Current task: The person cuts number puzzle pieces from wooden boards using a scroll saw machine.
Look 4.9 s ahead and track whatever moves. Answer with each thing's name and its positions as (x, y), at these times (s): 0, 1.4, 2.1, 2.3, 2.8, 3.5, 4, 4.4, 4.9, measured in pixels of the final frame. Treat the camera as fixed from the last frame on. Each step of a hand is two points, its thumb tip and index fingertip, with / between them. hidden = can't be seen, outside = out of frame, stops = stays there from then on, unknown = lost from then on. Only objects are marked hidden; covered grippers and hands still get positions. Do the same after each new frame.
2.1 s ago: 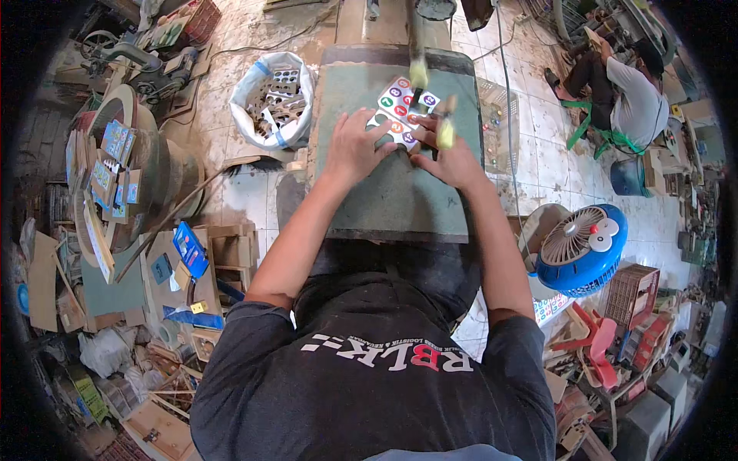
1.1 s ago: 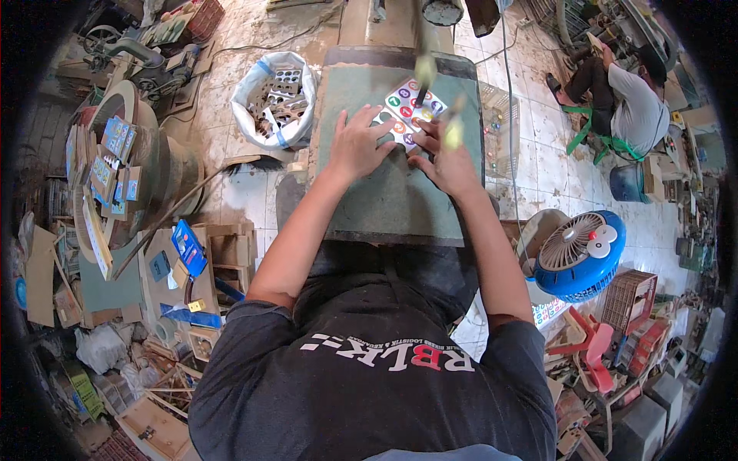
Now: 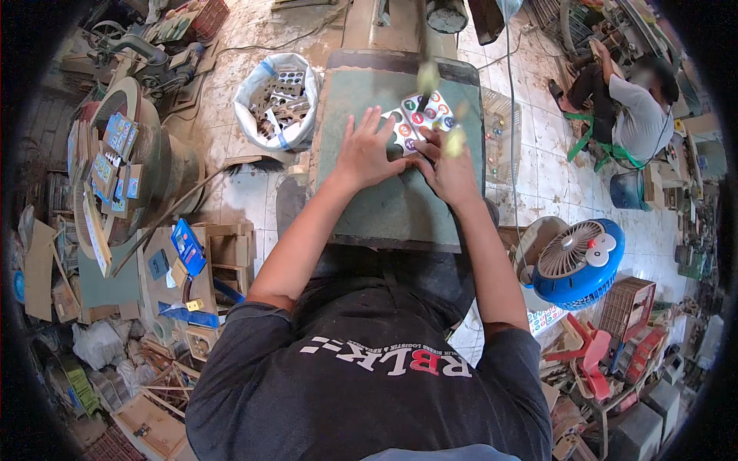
wooden board printed with colorful numbers: (416, 122) (425, 128) (426, 130) (425, 131) (425, 135) (426, 141) (427, 146) stops
left hand: (408, 162)/(389, 117) (397, 159)/(402, 120) (400, 158)/(401, 126) (399, 158)/(403, 126) (399, 153)/(406, 127) (393, 154)/(410, 129) (395, 152)/(410, 129) (394, 152)/(412, 131) (396, 147)/(412, 128)
right hand: (418, 163)/(417, 145) (413, 160)/(428, 134) (413, 160)/(422, 121) (417, 165)/(424, 122) (411, 163)/(431, 120) (419, 173)/(420, 137) (415, 172)/(423, 138) (416, 180)/(422, 146) (412, 177)/(422, 141)

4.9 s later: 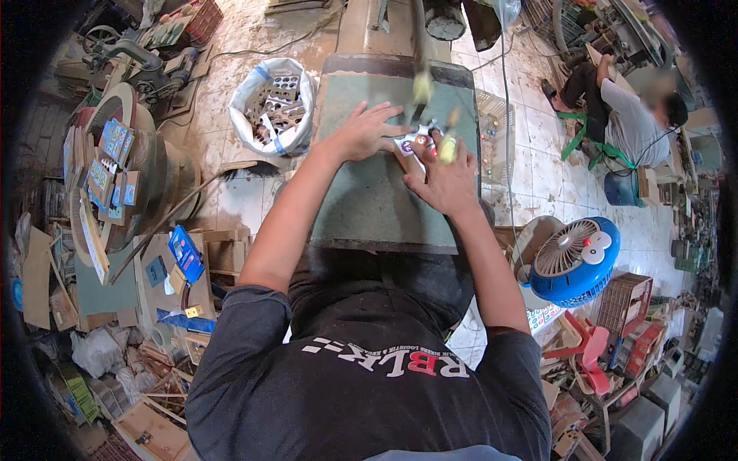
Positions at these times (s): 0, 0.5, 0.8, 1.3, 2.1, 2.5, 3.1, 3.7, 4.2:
wooden board printed with colorful numbers: (424, 153) (424, 158) (424, 161) (420, 169) (415, 175) (409, 178) (403, 181) (395, 183) (392, 179)
left hand: (392, 151)/(408, 132) (399, 168)/(386, 142) (398, 166)/(387, 140) (409, 207)/(395, 158) (385, 206)/(391, 153) (371, 201)/(391, 149) (393, 221)/(386, 168) (395, 222)/(386, 167) (383, 217)/(382, 165)

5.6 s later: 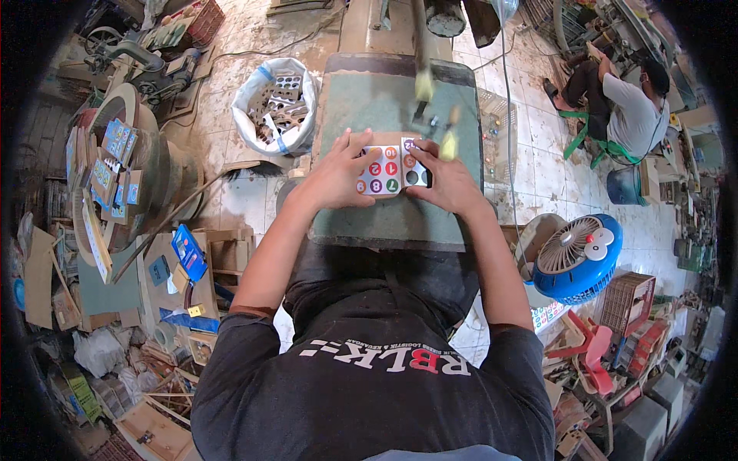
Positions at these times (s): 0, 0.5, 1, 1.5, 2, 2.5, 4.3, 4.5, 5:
wooden board printed with colorful numbers: (387, 167) (386, 162) (385, 158) (383, 153) (383, 146) (383, 141) (386, 122) stops
round orange number piece: (409, 161) (408, 160) (406, 159) (403, 158) (400, 155) (399, 153) (395, 144) stops
left hand: (367, 201)/(379, 153) (362, 195)/(376, 147) (364, 188)/(378, 140) (366, 188)/(380, 143) (358, 177)/(379, 141) (356, 168)/(378, 138) (380, 158)/(395, 142) (375, 153)/(396, 142) (371, 151)/(396, 140)
right hand: (411, 191)/(414, 151) (409, 190)/(413, 151) (407, 188)/(413, 149) (406, 191)/(414, 148) (399, 188)/(414, 150) (408, 174)/(412, 148) (415, 155)/(410, 145) stops

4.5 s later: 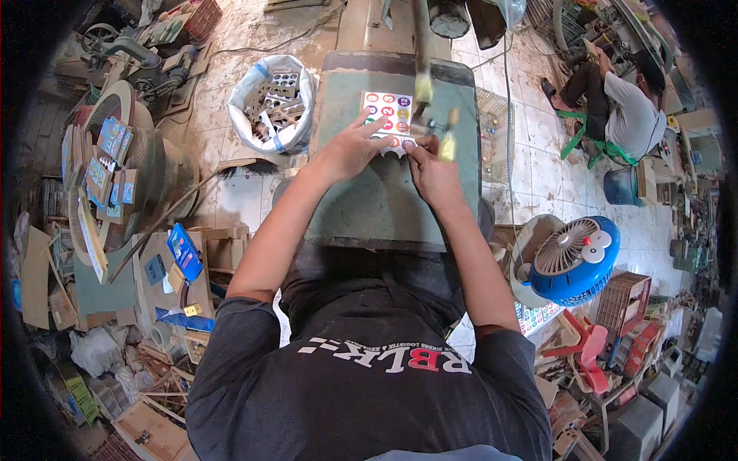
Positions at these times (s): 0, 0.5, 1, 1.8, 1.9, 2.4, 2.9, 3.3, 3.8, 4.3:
round orange number piece: (392, 142) (393, 140) (391, 136) hidden hidden hidden hidden hidden (404, 187) hidden
round purple number piece: (408, 144) (408, 142) (405, 140) hidden hidden hidden hidden hidden (425, 203) hidden
left hand: (372, 152)/(393, 141) (368, 150)/(393, 139) (375, 144)/(384, 134) (375, 144)/(390, 137) (371, 145)/(389, 136) (367, 146)/(381, 137) (364, 145)/(377, 133) (368, 142)/(380, 131) (369, 150)/(379, 142) (349, 169)/(354, 152)
right hand: (413, 156)/(407, 148) (413, 157)/(408, 151) (410, 152)/(406, 141) (406, 149)/(414, 133) (407, 152)/(416, 131) (410, 159)/(419, 147) (431, 151)/(431, 144) (365, 179)/(378, 153) (419, 214)/(421, 188) (442, 192)/(447, 178)

